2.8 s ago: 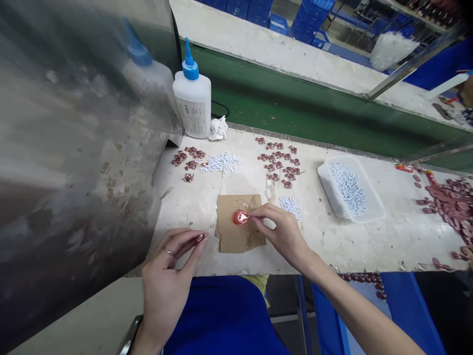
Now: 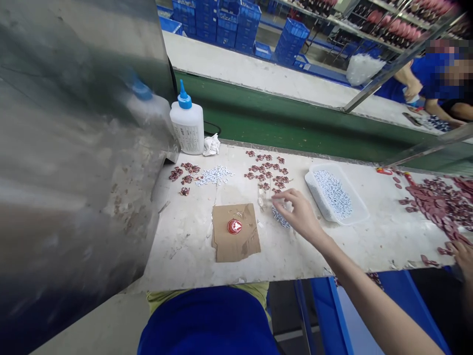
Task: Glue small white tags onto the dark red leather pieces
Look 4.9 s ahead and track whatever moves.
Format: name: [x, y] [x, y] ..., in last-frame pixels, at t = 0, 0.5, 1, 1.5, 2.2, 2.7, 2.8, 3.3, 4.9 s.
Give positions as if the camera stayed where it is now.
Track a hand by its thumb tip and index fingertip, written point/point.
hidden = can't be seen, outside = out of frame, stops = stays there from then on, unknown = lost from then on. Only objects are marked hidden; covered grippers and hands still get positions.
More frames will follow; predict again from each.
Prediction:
dark red leather piece: hidden hidden hidden [191, 282] [205, 255] [219, 259] [222, 262] [227, 260] [260, 189]
small white tag: hidden hidden hidden [265, 225] [240, 226] [240, 241] [233, 252] [233, 257] hidden
right hand: [274, 202]/[272, 201] [278, 226]/[273, 224] [276, 233]/[272, 232] [270, 227]/[267, 229] [249, 227]/[243, 229] [246, 244]/[243, 244] [242, 256]/[236, 255] [244, 264]/[227, 261] [275, 225]/[273, 229]

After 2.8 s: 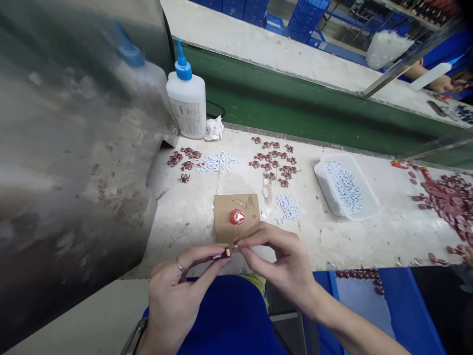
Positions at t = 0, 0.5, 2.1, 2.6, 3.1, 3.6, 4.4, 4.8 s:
dark red leather piece: [222, 254] [228, 254] [266, 178] stops
dark red leather piece: hidden hidden hidden hidden hidden [216, 256] [224, 257] [225, 253]
small white tag: hidden hidden [274, 216] [245, 214] [243, 216] [242, 228] [232, 252] [234, 250]
right hand: [245, 250]/[238, 249] [247, 259]/[229, 256] [279, 217]/[277, 221] [253, 217]/[249, 217] [251, 217]/[245, 220] [249, 231]/[243, 231] [240, 259]/[230, 257] [240, 260]/[229, 247]

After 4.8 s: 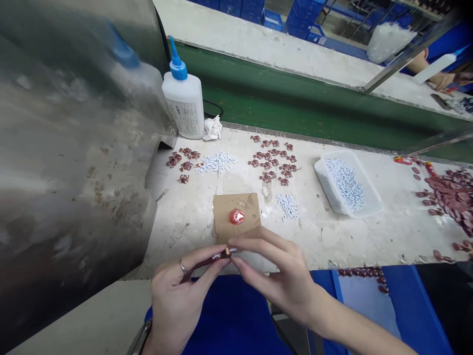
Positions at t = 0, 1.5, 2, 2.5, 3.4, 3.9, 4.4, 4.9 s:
dark red leather piece: [224, 253] [253, 171] stops
dark red leather piece: hidden hidden hidden [181, 279] [208, 241] [217, 244] [226, 250] [225, 251]
small white tag: hidden hidden hidden [269, 214] [242, 215] [240, 217] [234, 245] [231, 249]
right hand: [239, 261]/[227, 247] [286, 230]/[272, 230] [276, 221]/[274, 224] [274, 220]/[269, 220] [250, 217]/[243, 218] [249, 222]/[243, 221] [240, 250]/[232, 247] [237, 255]/[231, 252]

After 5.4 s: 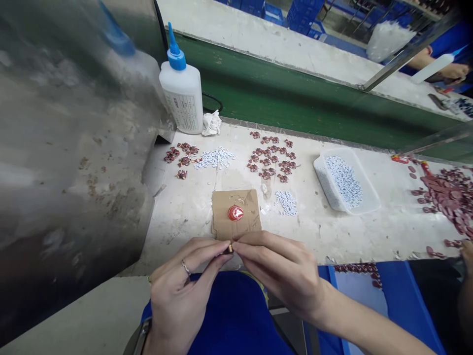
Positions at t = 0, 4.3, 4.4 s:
right hand: [246, 255]/[230, 252] [282, 213]/[277, 217] [283, 214]/[278, 218]

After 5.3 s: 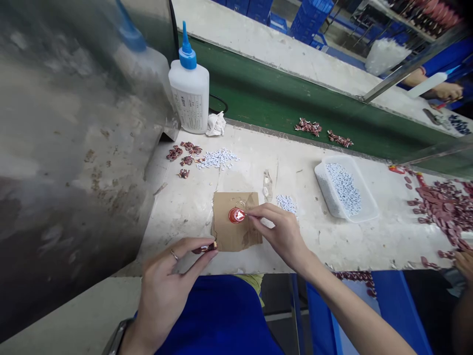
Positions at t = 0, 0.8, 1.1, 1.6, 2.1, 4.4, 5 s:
dark red leather piece: [207, 248] [214, 242] [223, 253] [228, 250] [232, 253] [271, 157] [271, 157]
dark red leather piece: hidden hidden hidden hidden hidden [197, 283] [207, 248]
small white tag: [244, 214] [243, 215] [239, 244] [234, 249] hidden hidden hidden
left hand: [213, 250]/[211, 245] [218, 247]/[217, 239] [225, 256]/[226, 250] [224, 256]/[225, 248] [224, 260]/[230, 252] [197, 282]/[193, 277] [215, 251]/[208, 249]
right hand: [252, 216]/[245, 216] [253, 217]/[244, 218] [248, 246]/[243, 248] [239, 255]/[234, 256] [247, 262]/[235, 256] [278, 207]/[276, 210] [250, 216]/[245, 215]

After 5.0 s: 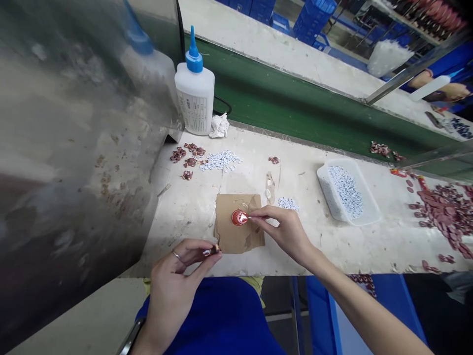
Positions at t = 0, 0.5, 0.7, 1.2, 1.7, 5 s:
dark red leather piece: [211, 250] [212, 245] [217, 244] [233, 253] [233, 255] [274, 169]
small white tag: [247, 217] [246, 217] [246, 218] [241, 249] hidden hidden
left hand: [219, 253]/[212, 251] [218, 248]/[215, 241] [220, 248]/[220, 242] [233, 257]/[234, 253] [235, 257]/[238, 253] unknown
right hand: [253, 219]/[248, 218] [254, 218]/[247, 219] [255, 219]/[249, 221] [245, 254]/[241, 255] [253, 261]/[238, 256] [276, 216]/[271, 218]

